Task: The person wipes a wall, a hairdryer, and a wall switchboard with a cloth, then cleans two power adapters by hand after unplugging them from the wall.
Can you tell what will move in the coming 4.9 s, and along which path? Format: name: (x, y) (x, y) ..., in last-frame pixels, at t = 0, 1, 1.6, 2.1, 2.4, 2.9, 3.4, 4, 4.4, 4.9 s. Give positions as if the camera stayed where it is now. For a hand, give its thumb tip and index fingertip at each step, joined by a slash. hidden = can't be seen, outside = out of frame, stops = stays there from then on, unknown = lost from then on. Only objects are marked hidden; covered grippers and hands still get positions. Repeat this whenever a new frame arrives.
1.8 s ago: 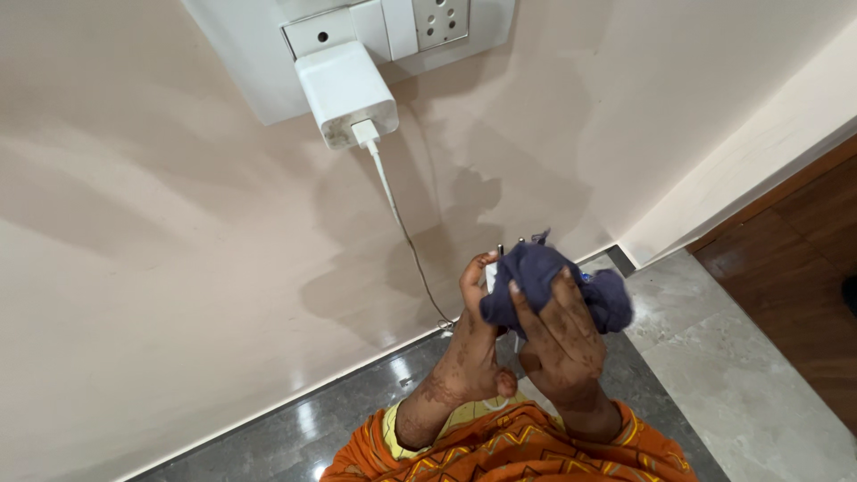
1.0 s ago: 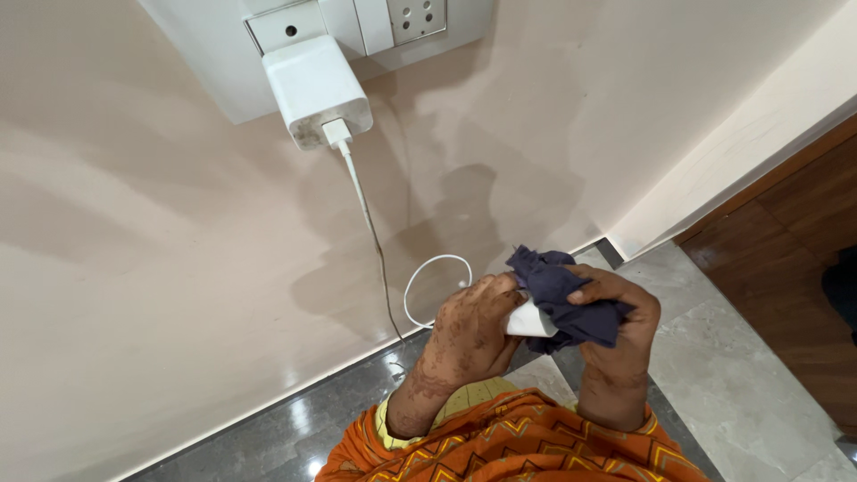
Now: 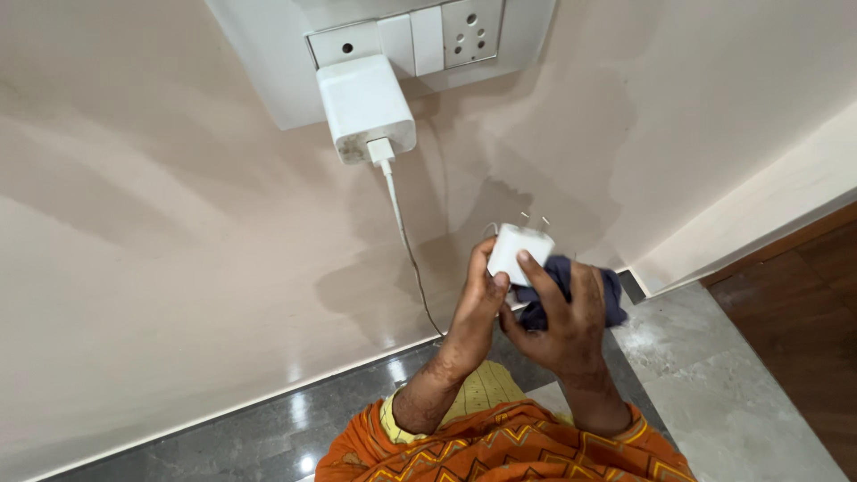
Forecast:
dark blue cloth: (576, 295) (560, 110) (544, 85) (537, 80) (599, 188) (401, 373) outside outside outside outside
small white power adapter with cable: (520, 254) (506, 95) (496, 83) (499, 78) (511, 62) hidden hidden hidden hidden hidden
left hand: (499, 274)/(505, 239) (529, 287)/(533, 258) (518, 262)/(530, 259) (510, 289)/(516, 251) (503, 358)/(483, 259) (370, 433)/(353, 368) outside/(258, 476) outside outside outside
right hand: (503, 296)/(530, 257) (519, 113)/(524, 80) (521, 126)/(509, 61) (522, 98)/(516, 51) (614, 133)/(622, 98) (427, 393)/(425, 379) outside outside outside outside

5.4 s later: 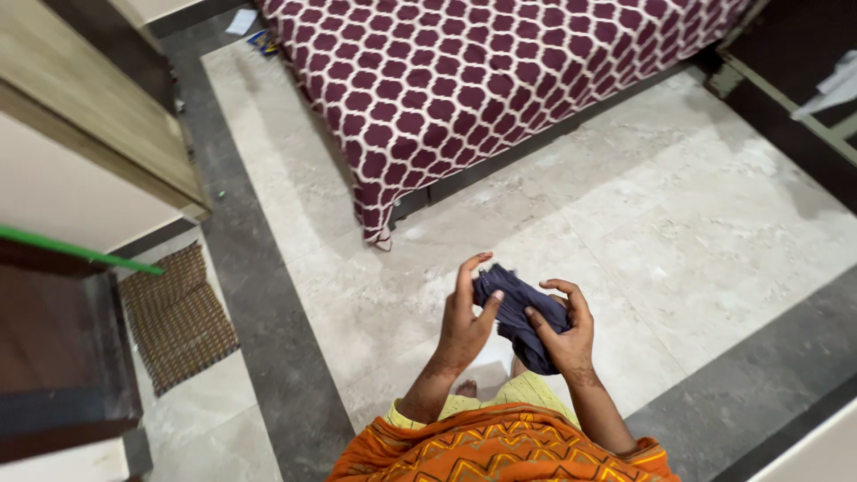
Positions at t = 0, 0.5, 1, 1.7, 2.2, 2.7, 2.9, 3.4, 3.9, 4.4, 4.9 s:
dark blue cloth: (520, 313) (691, 313) outside outside outside outside outside outside outside outside outside
left hand: (503, 292)/(491, 255) (691, 281)/(693, 260) outside outside outside outside outside outside outside outside outside
right hand: (532, 312)/(542, 298) (701, 309)/(707, 323) outside outside outside outside outside outside outside outside outside

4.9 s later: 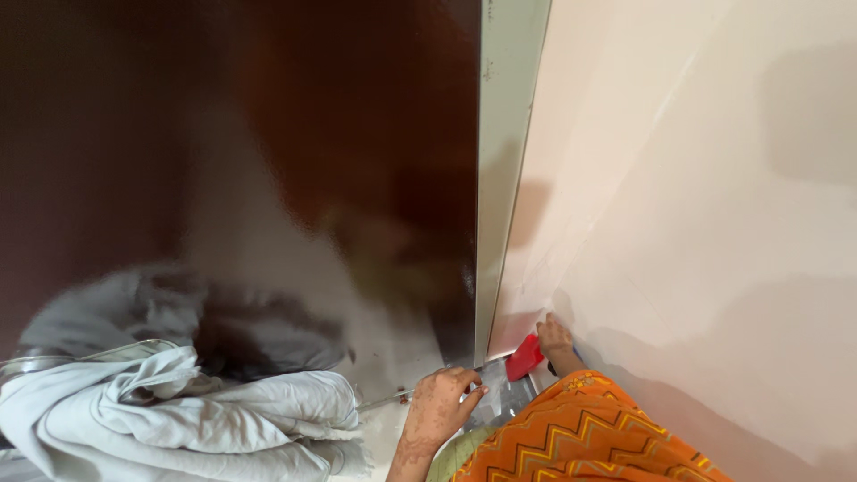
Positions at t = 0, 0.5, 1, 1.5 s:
dark blue cloth: (562, 361) (550, 378) (487, 477) outside
red plastic bat: (528, 353) (520, 367) (475, 413) outside
left hand: (484, 392)/(475, 388) (493, 404)/(486, 398) (465, 473)/(453, 426) outside
right hand: (538, 341)/(541, 327) (534, 363)/(529, 355) (466, 461)/(454, 447) outside

